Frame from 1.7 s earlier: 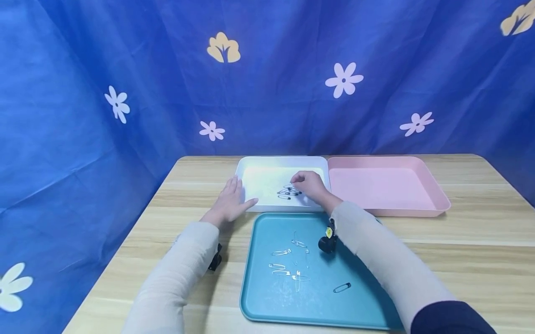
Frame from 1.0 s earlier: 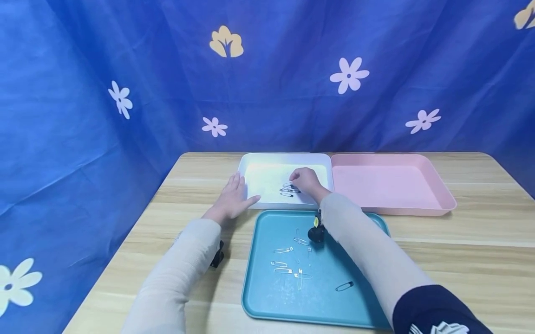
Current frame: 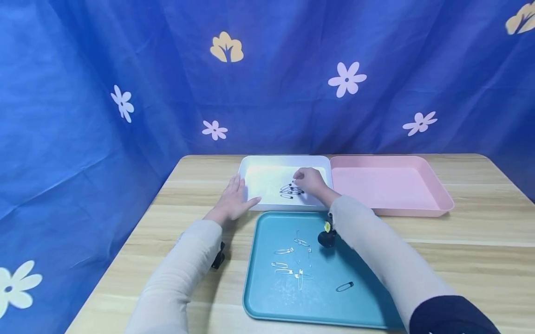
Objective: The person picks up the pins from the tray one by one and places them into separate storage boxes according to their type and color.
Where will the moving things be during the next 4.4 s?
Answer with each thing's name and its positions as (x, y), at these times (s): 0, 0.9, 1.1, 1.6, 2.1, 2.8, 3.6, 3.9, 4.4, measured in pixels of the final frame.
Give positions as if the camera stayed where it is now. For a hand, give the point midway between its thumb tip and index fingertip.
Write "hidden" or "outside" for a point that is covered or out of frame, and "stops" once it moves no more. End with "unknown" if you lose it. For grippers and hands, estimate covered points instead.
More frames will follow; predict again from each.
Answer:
black safety pin: (344, 287) (344, 287) (344, 287) (344, 287) (344, 287) (346, 292) (334, 273) (322, 248) (308, 215)
right hand: (281, 180) (301, 206) (306, 216) (323, 246) (332, 274) (335, 293) (322, 273) (311, 249) (297, 216)

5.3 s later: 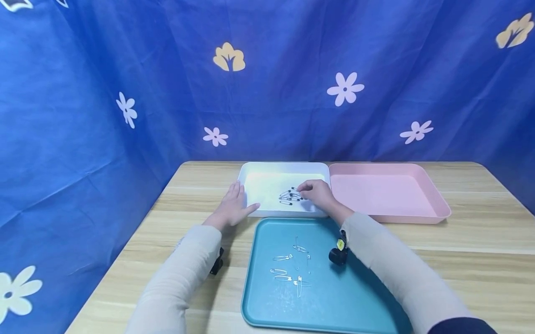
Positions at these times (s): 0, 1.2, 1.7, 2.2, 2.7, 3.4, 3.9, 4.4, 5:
right hand: (285, 192) (283, 187) (287, 184) (298, 187) (314, 188) (352, 193) (385, 193) (406, 196) (409, 196)

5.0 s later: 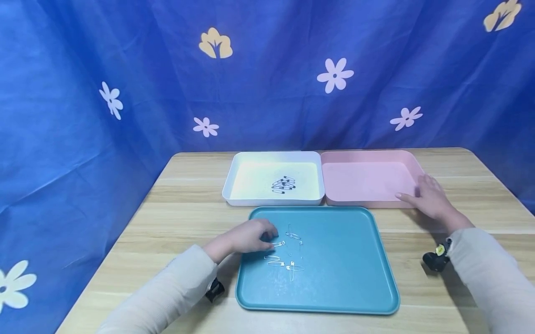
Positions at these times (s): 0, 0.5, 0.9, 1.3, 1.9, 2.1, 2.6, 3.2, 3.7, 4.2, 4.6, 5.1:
silver safety pin: (277, 244) (277, 244) (276, 246) (279, 238) (309, 209) (322, 201) (340, 188) (355, 188) stops
left hand: (261, 243) (258, 248) (257, 248) (260, 239) (291, 210) (303, 201) (321, 189) (336, 187) (339, 188) (340, 186) (336, 183) (315, 192)

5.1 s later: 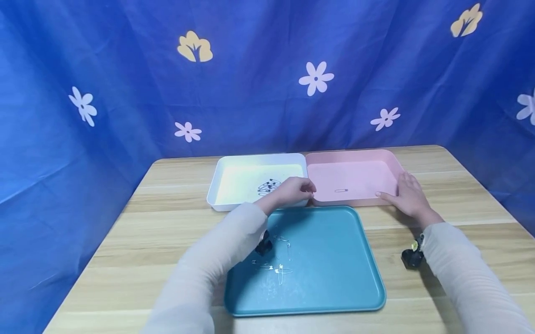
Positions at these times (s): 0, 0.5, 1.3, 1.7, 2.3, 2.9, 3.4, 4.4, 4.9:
silver safety pin: (283, 239) (283, 239) (283, 239) (283, 239) (282, 236) (282, 228) (301, 210) (336, 180) (343, 181)
left hand: (301, 194) (284, 209) (263, 224) (264, 229) (261, 231) (262, 225) (282, 207) (316, 180) (324, 180)

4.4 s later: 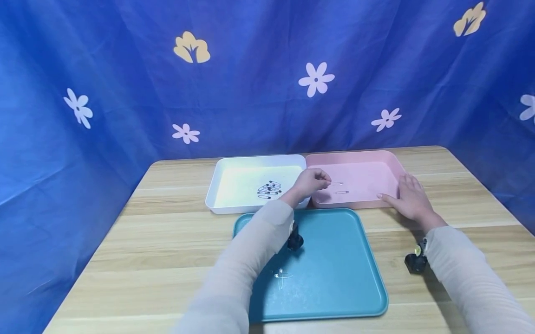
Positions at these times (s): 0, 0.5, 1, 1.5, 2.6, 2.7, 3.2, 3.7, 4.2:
silver safety pin: (337, 183) (343, 183) (346, 188) stops
left hand: (316, 183) (325, 183) (327, 187) (326, 188) (318, 183) (314, 184) (297, 190) (283, 206) (273, 226)

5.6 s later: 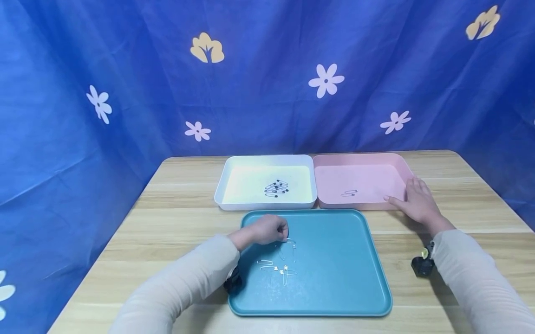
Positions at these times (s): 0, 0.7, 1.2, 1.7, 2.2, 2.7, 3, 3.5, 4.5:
silver safety pin: (289, 240) (302, 214) (326, 198) (343, 185) (350, 187) stops
left hand: (271, 240) (283, 216) (308, 199) (325, 187) (333, 187) (331, 189) (331, 188) (329, 188) (312, 184)

